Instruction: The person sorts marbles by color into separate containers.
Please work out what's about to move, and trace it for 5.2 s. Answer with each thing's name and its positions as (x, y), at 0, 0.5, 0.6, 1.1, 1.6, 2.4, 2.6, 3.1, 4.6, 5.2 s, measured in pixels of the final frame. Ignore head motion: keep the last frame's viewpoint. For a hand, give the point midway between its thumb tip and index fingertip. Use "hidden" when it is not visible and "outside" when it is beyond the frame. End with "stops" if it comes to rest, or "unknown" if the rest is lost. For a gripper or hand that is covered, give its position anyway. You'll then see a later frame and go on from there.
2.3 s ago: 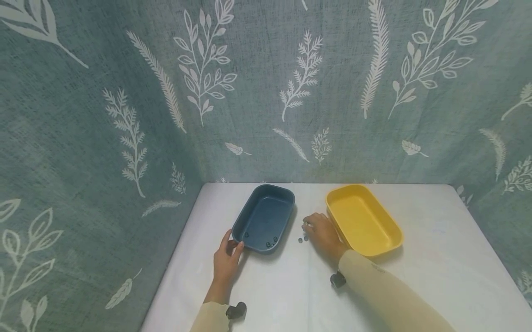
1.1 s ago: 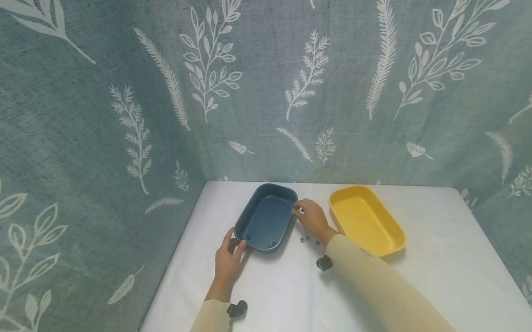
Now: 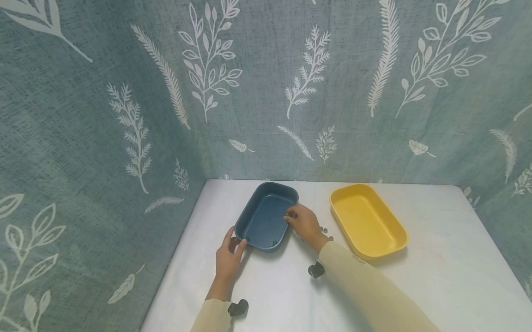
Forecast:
right hand: (279, 214) (279, 214) (279, 214) (279, 214) (279, 215) (296, 213) (301, 211) (303, 217) (306, 220) (302, 219)

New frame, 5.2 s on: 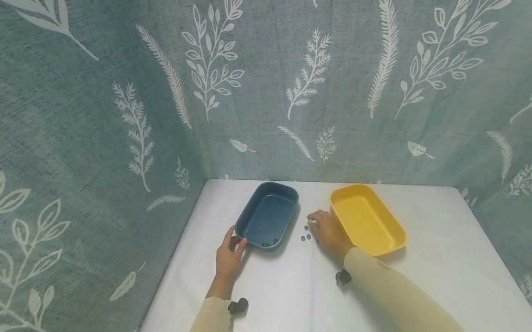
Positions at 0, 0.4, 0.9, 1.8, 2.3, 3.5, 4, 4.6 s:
green glass marble: (309, 221) (306, 220) (299, 224) (284, 237) (277, 239) (274, 242) hidden hidden
right hand: (302, 218) (298, 218) (290, 223) (276, 234) (269, 237) (266, 244) (279, 238) (296, 225)

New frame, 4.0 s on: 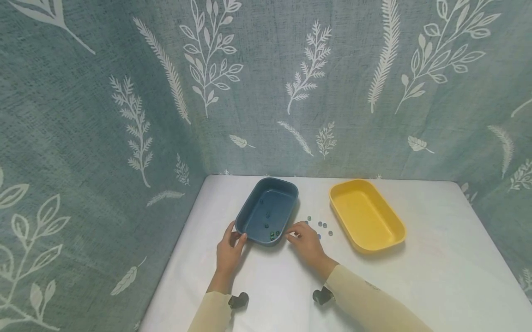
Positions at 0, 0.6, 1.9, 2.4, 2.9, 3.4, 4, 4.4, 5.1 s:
right hand: (279, 233) (296, 220) (303, 215) (302, 217) (301, 218) (303, 217) (302, 213) (303, 207) (297, 210)

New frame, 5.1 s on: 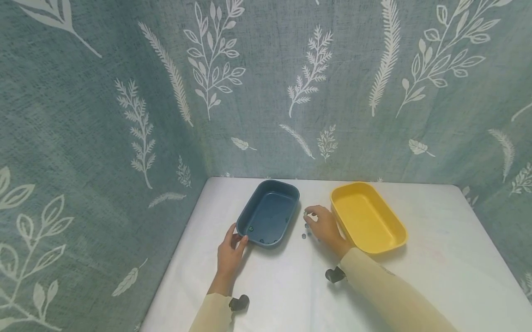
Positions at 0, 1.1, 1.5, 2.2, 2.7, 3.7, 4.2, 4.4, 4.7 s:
green glass marble: (305, 216) (289, 228) (284, 232) (278, 238) (278, 237) hidden hidden hidden hidden
right hand: (298, 212) (281, 226) (277, 230) (270, 237) (271, 237) (321, 226) (361, 227) (376, 229) (388, 229)

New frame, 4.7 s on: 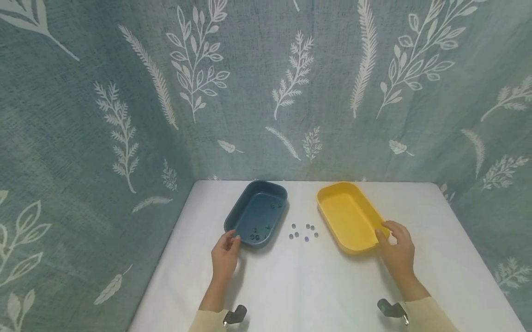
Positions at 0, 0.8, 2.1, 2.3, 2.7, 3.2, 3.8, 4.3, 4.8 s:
blue glass marble: (291, 236) (291, 236) (291, 235) (292, 236) (292, 237) (293, 237) (304, 234) (318, 227) (328, 223)
left hand: (231, 233) (284, 246) (286, 235) (286, 235) (287, 238) (289, 238) (300, 235) (315, 226) (325, 222)

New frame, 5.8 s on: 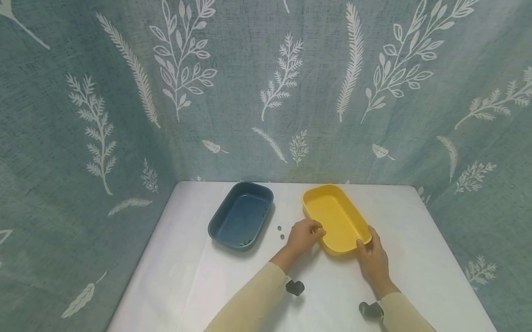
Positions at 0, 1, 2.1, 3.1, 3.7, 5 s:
blue glass marble: (322, 230) (310, 208) stops
blue glass marble: (279, 228) (279, 228) (279, 228) (281, 231) (283, 235) (298, 230)
left hand: (316, 229) (304, 229) (275, 228) (279, 234) (279, 238) (295, 229)

